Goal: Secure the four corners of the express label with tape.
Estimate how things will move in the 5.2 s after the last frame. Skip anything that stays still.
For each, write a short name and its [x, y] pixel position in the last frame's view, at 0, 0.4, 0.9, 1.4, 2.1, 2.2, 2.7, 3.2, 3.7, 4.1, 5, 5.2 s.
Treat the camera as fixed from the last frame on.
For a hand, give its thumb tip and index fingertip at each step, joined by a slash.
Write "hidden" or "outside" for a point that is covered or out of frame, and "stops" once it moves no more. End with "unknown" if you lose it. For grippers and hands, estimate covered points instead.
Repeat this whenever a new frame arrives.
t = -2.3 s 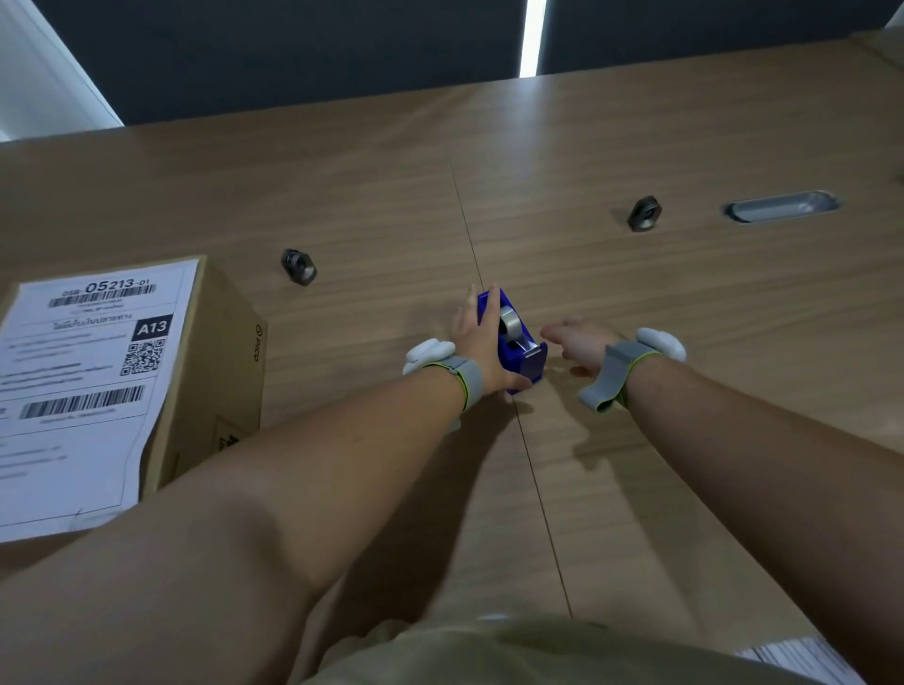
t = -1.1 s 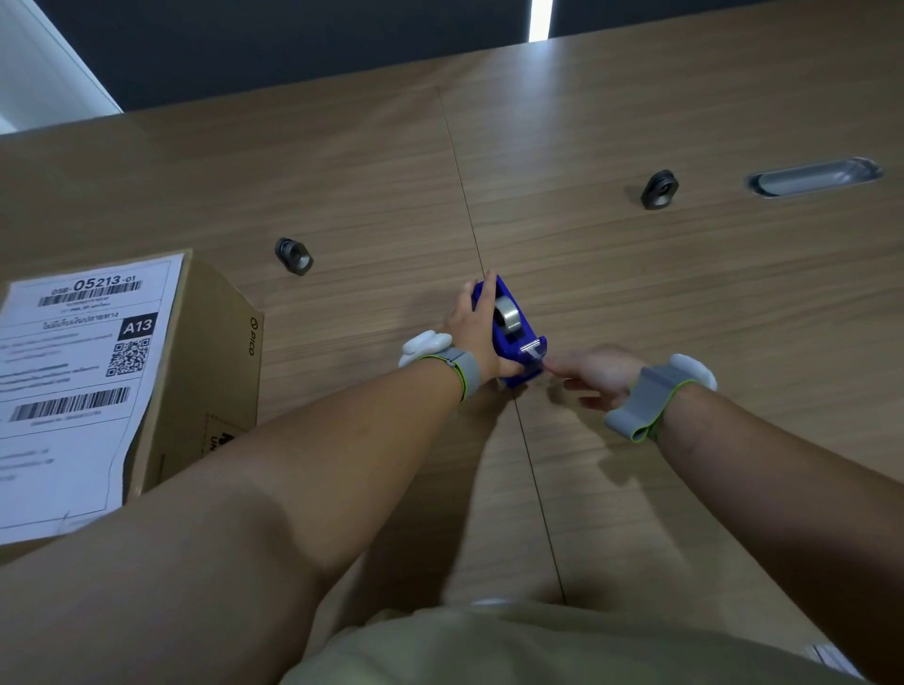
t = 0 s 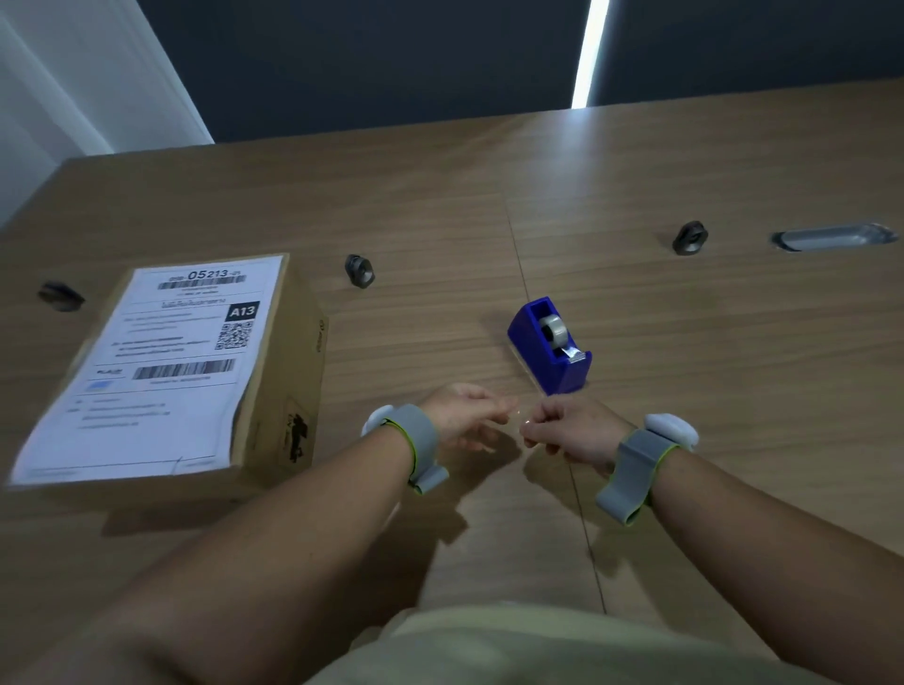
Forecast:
strip of clear tape: [520, 418] [411, 396] [252, 280] [254, 250] [271, 256] [274, 256] [276, 256] hidden hidden hidden hidden hidden
left hand: [516, 398]/[510, 408] [406, 385]/[398, 389] [231, 273]/[232, 279] [241, 247]/[243, 249] [249, 251]/[253, 253] [254, 249]/[242, 245] [247, 255]/[269, 249] [268, 276]/[247, 245] [489, 353]/[486, 287] [571, 380]/[556, 288] stops
right hand: [522, 429]/[527, 434] [419, 411]/[419, 416] [275, 293]/[277, 290] [269, 256]/[268, 259] [275, 269]/[283, 258] [284, 261]/[301, 262] [290, 254]/[288, 253] [326, 302]/[347, 280] [542, 326]/[527, 321] [595, 331]/[590, 336] [577, 354]/[585, 365] [587, 373]/[587, 381]

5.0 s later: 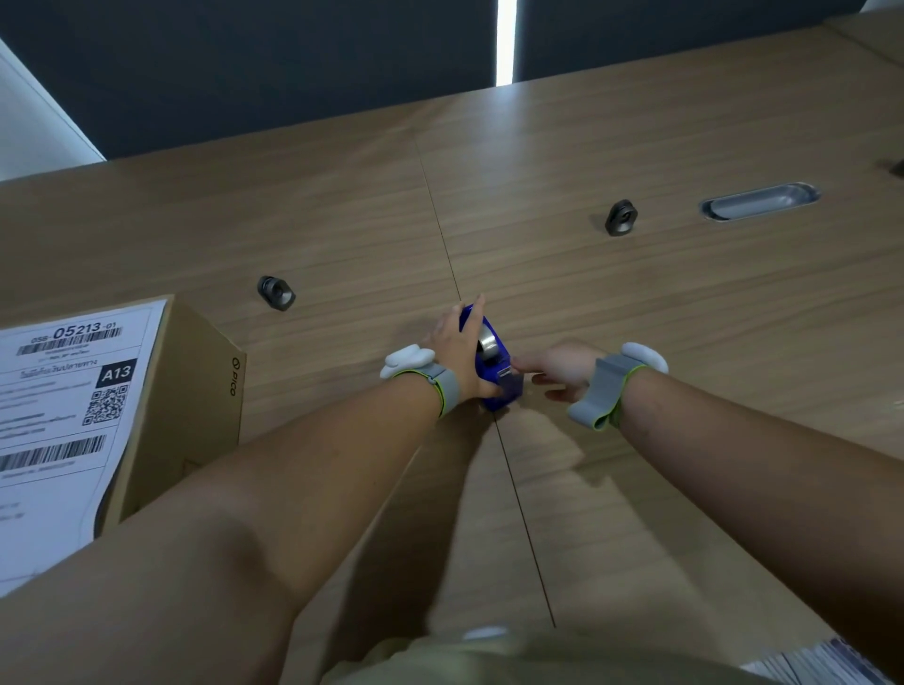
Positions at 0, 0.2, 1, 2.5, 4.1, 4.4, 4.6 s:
strip of clear tape: hidden [518, 377] [477, 400] outside [18, 324] [26, 321] [29, 322]
left hand: [501, 393]/[478, 294] [501, 394]/[477, 296] [430, 380]/[446, 369] outside outside/[1, 324] outside [19, 314]/[7, 328]
right hand: [505, 364]/[516, 374] [518, 383]/[521, 389] [503, 430]/[500, 435] [0, 370]/outside [33, 321]/[68, 316] [38, 312]/[88, 297] [19, 322]/[86, 298]

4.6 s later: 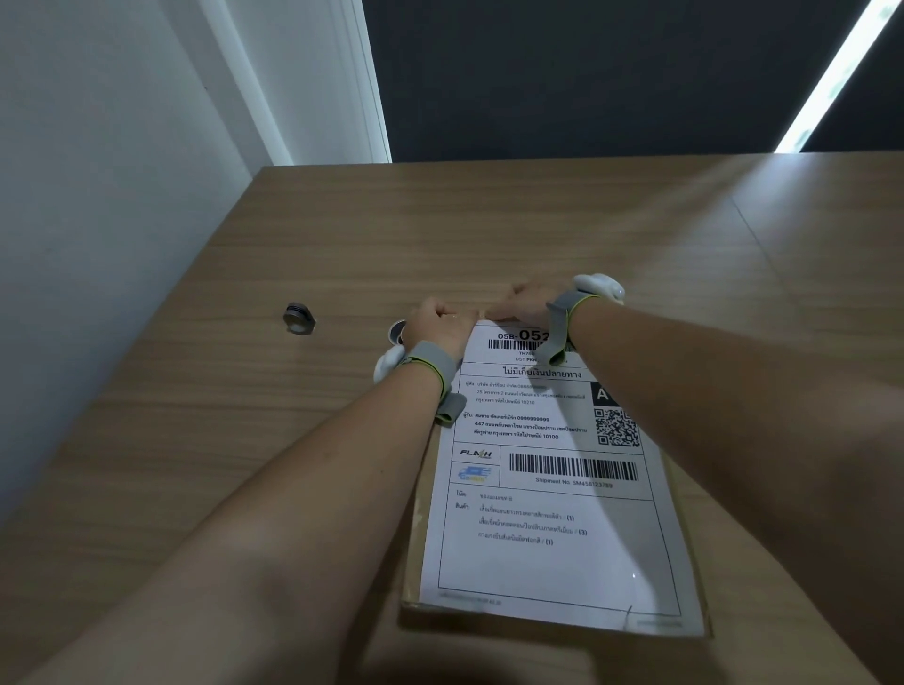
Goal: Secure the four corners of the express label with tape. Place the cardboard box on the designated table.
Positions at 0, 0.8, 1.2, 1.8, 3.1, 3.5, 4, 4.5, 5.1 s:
cardboard box with shipping label: [551, 466] [551, 466] [551, 466] [547, 469] [553, 554] [534, 638] outside outside hidden
left hand: [478, 307]/[461, 317] [462, 315]/[475, 319] [450, 311]/[454, 309] [469, 431]/[455, 387] [468, 549]/[436, 533] outside/[411, 684] outside unknown
right hand: [481, 316]/[506, 301] [497, 308]/[484, 312] [513, 313]/[506, 306] [593, 430]/[595, 426] [616, 482]/[607, 464] [570, 541]/[563, 507] outside/[469, 608] outside unknown

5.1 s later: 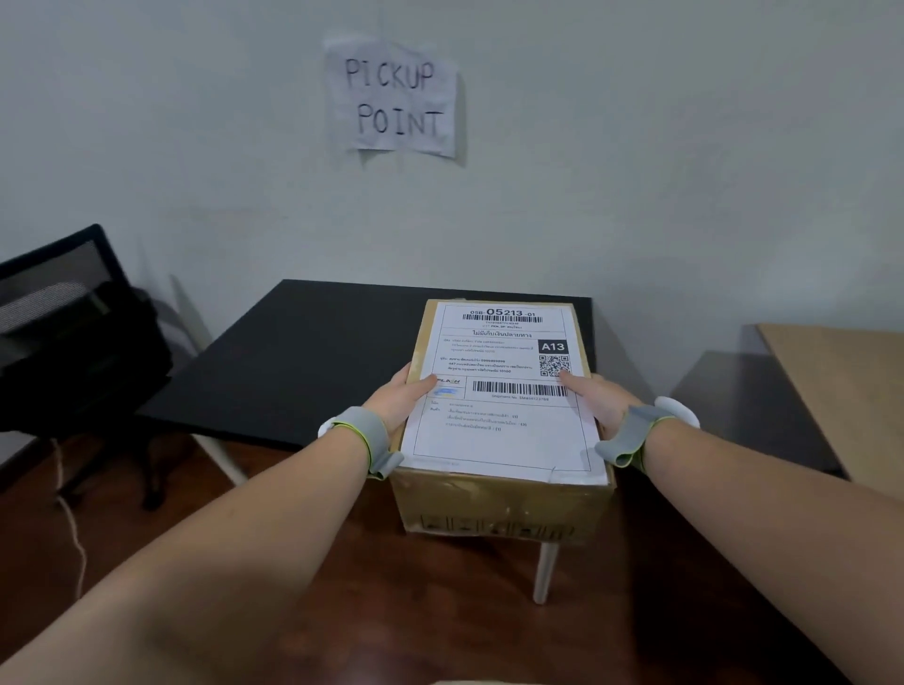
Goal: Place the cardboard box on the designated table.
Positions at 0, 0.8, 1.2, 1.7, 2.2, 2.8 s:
cardboard box with shipping label: [501, 403] [412, 354] [403, 344] [393, 312] [390, 294] [393, 288]
left hand: [435, 377]/[429, 363] [357, 332]/[347, 334] [355, 319]/[349, 322] [349, 284]/[349, 288] [351, 266]/[351, 272] [354, 260]/[354, 268]
right hand: [552, 369]/[560, 382] [445, 318]/[451, 330] [432, 311]/[441, 319] [422, 283]/[433, 287] [413, 269]/[423, 273] [416, 263]/[428, 268]

